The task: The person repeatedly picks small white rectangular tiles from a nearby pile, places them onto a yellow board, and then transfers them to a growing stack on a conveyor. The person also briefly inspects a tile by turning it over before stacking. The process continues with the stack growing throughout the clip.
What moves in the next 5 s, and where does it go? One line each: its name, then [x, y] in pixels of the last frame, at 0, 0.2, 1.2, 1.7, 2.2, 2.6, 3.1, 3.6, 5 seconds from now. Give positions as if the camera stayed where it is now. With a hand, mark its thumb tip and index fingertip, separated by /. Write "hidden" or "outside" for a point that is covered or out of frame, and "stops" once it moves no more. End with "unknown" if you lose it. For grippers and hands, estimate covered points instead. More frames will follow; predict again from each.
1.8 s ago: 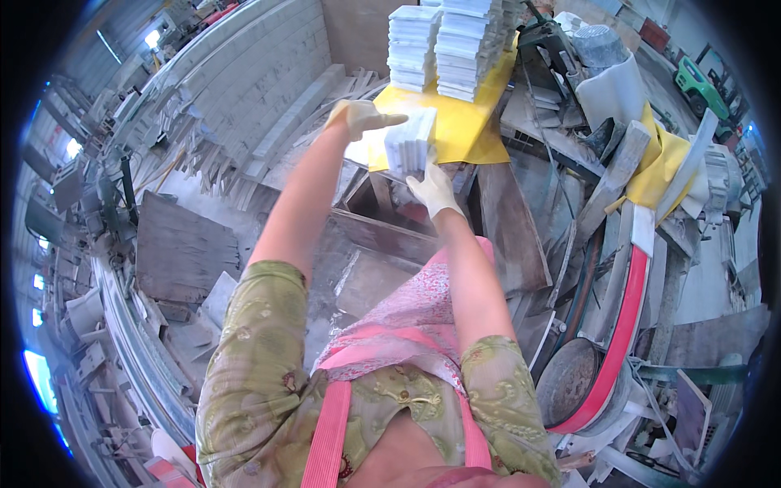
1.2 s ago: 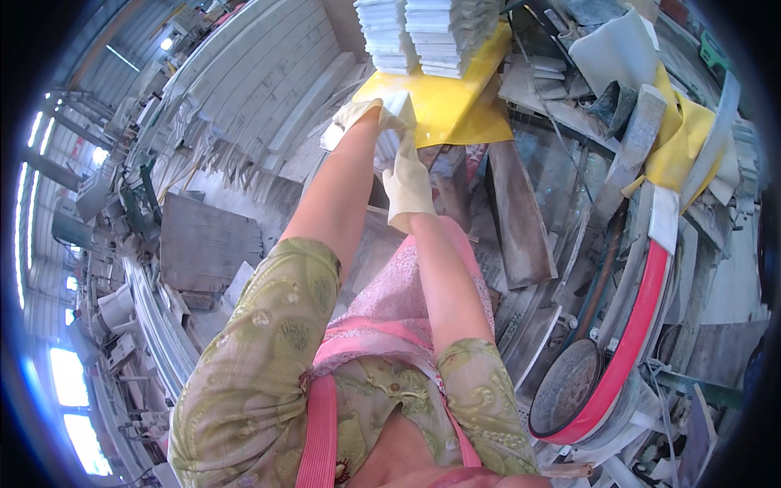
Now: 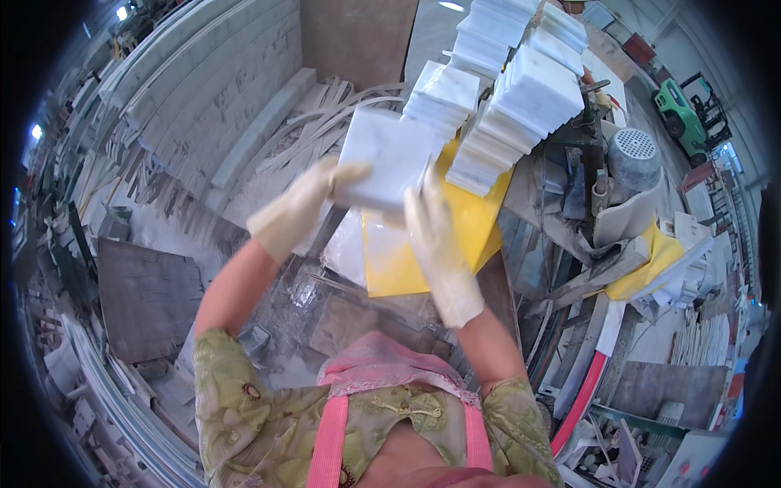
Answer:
small stack of white marble tiles: [388, 162] [444, 70] [457, 63] [456, 78] stops
white square marble tile with a grey spot: hidden hidden hidden hidden hidden [420, 464] [420, 464] [417, 463] [494, 469]
left hand: [370, 165]/[374, 165] [423, 56]/[423, 66] [445, 56]/[445, 57] [431, 35]/[427, 33] [554, 137]/[567, 126] [593, 361]/[593, 362] outside [435, 455]/[428, 469] [514, 476]/[500, 478]
right hand: [403, 200]/[425, 159] [465, 88]/[484, 77] [469, 63]/[499, 59] [575, 338]/[590, 325] [562, 454]/[566, 456] outside outside stops

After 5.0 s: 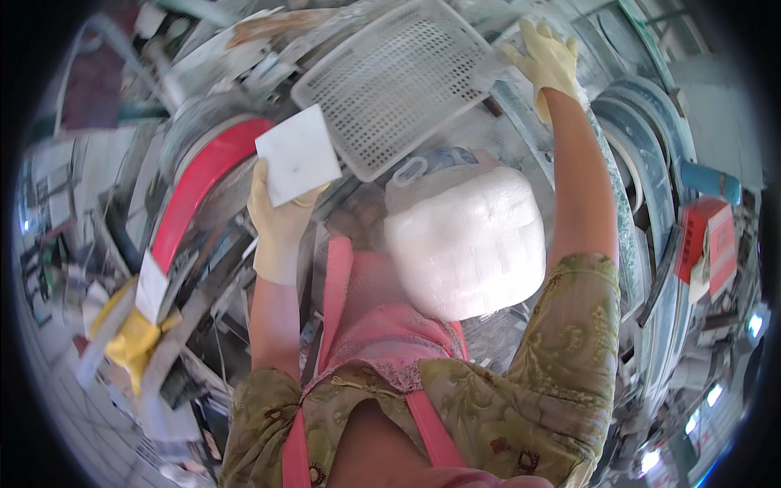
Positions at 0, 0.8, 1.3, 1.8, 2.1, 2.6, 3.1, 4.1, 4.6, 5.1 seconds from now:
white square marble tile with a grey spot: [298, 155] [244, 360] [253, 420] [249, 437] [235, 419] [276, 422] [297, 442] [297, 460] [294, 450] [290, 451]
left hand: [257, 163]/[290, 137] [236, 383]/[229, 365] [254, 434]/[242, 419] [261, 460]/[253, 437] [240, 447]/[239, 424] [288, 449]/[285, 433] [310, 455]/[303, 443] [320, 483]/[302, 476] [322, 471]/[311, 458] [304, 466]/[302, 462]
right hand: [509, 46]/[525, 21] [243, 410]/[200, 376] [239, 456]/[232, 450] [231, 455]/[231, 449] [213, 437]/[213, 425] [248, 439]/[256, 434] [290, 469]/[286, 466] [283, 458]/[281, 459] [284, 451]/[278, 449] [282, 454]/[273, 449]

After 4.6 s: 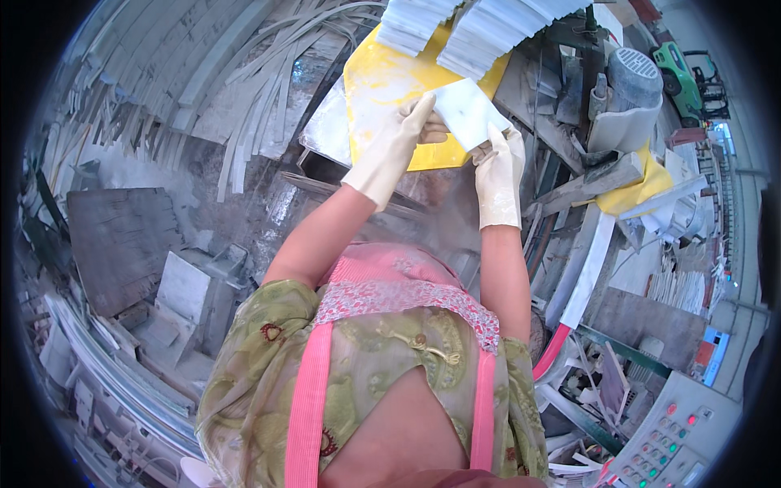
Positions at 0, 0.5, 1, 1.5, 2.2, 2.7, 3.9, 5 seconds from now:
white square marble tile with a grey spot: [470, 115] [479, 121] [487, 127] [515, 154] [521, 177] [519, 180] [564, 203] [531, 153]
thin bunch of white marble tiles: hidden hidden hidden hidden hidden hidden [556, 333] [566, 313]
left hand: [428, 98]/[443, 105] [468, 130]/[462, 103] [482, 167]/[476, 105] [509, 158]/[506, 128] [504, 149]/[514, 157] [508, 145]/[511, 160] [555, 210]/[546, 215] [526, 171]/[525, 167]
right hand: [489, 125]/[495, 115] [497, 134]/[507, 129] [500, 144]/[518, 138] [527, 174]/[534, 169] [537, 212]/[563, 165] [551, 184]/[556, 162] [531, 351]/[561, 340] [550, 327]/[573, 315]

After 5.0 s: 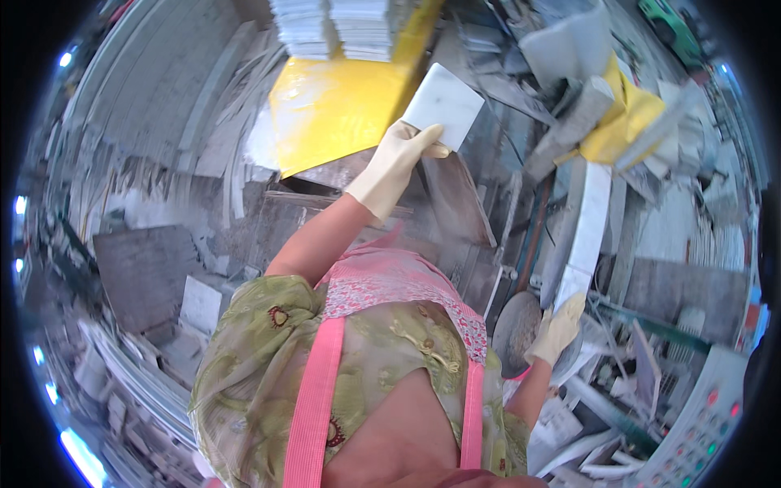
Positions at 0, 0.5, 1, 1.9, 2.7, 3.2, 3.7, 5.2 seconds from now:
white square marble tile with a grey spot: [443, 107] [216, 117] [133, 289] [188, 411] [171, 395] [211, 433] [164, 349] [228, 144]
thin bunch of white marble tiles: [571, 290] [555, 235] [525, 163] [358, 79] [366, 88] [354, 84] [365, 86] [370, 104]
left hand: [439, 127]/[445, 124] [224, 121]/[237, 117] [135, 287]/[142, 275] [186, 406]/[190, 396] [180, 398]/[179, 394] [218, 434]/[217, 431] [163, 353]/[167, 342] [210, 151]/[224, 158]
right hand: [555, 309]/[580, 293] [564, 296]/[587, 285] [497, 152]/[506, 138] [353, 98]/[364, 102] [359, 102]/[364, 102] [335, 98]/[334, 89] [360, 104]/[365, 104] [364, 118]/[375, 113]

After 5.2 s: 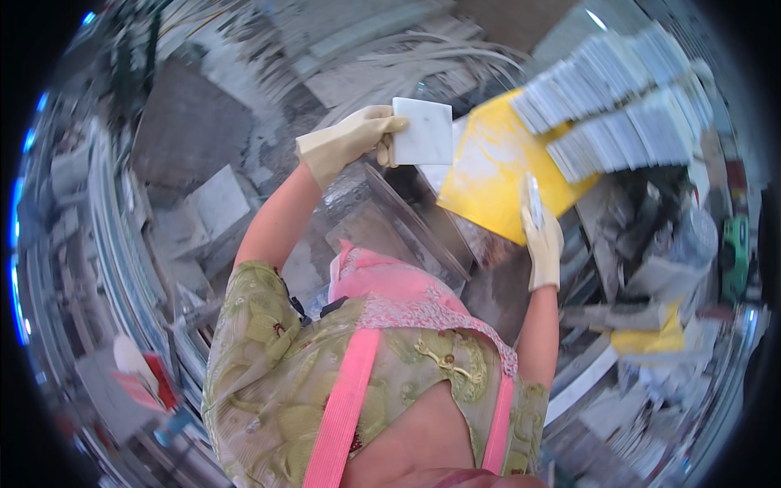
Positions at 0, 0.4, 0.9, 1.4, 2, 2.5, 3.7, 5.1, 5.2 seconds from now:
white square marble tile with a grey spot: [422, 132] [481, 158] [481, 147] [486, 161] [520, 184] [502, 155] [497, 159] [491, 153] [488, 149]
thin bunch of white marble tiles: [535, 203] [527, 200] [526, 201] [536, 197] [524, 198] [497, 170] [500, 175] [494, 164] [492, 158]
white square marble tile: hidden hidden hidden hidden [525, 432] [525, 432] [541, 415] [499, 179] [500, 177]
left hand: [401, 121]/[405, 137] [475, 157]/[471, 166] [469, 160]/[461, 168] [485, 181]/[472, 187] [520, 192]/[518, 180] [515, 166]/[510, 155] [511, 178]/[495, 158] [506, 166]/[495, 137] [505, 168]/[495, 134]
right hand: [524, 210]/[528, 209] [521, 210]/[527, 205] [522, 210]/[528, 202] [533, 198]/[525, 206] [527, 202]/[515, 192] [507, 422]/[530, 428] [532, 413]/[548, 415] [533, 408]/[558, 402] [527, 407]/[557, 400]

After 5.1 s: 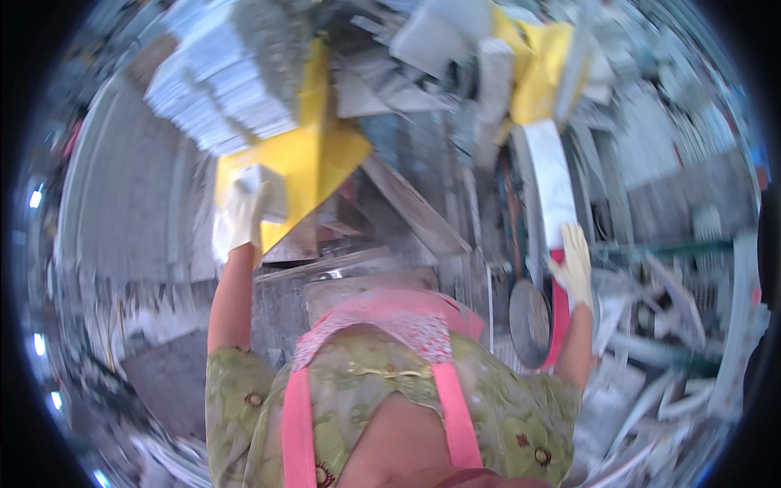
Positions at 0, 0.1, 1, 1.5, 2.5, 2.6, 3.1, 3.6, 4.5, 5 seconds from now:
few white square marble tiles: [560, 228] [560, 228] [551, 183] [452, 158] [274, 194] [269, 194] [262, 199] [262, 197] [277, 189] [270, 188]
white square marble tile: hidden hidden hidden hidden [550, 167] [547, 165] [546, 164] [550, 182] [300, 172] [283, 185]
left hand: [263, 185]/[243, 182] [263, 187]/[241, 181] [252, 186]/[235, 180] [278, 178]/[259, 176] [264, 172]/[243, 173] [260, 170]/[242, 174] [252, 175]/[235, 181] [255, 174]/[241, 178] [277, 171]/[259, 177] [283, 177]/[257, 177]
right hand: [552, 255]/[564, 221] [551, 259]/[565, 220] [543, 204]/[551, 170] [464, 146]/[458, 140] [522, 156]/[524, 151] [542, 158]/[550, 154] [529, 166]/[544, 146] [540, 210]/[543, 173] [296, 172]/[298, 160] [388, 158]/[383, 151]

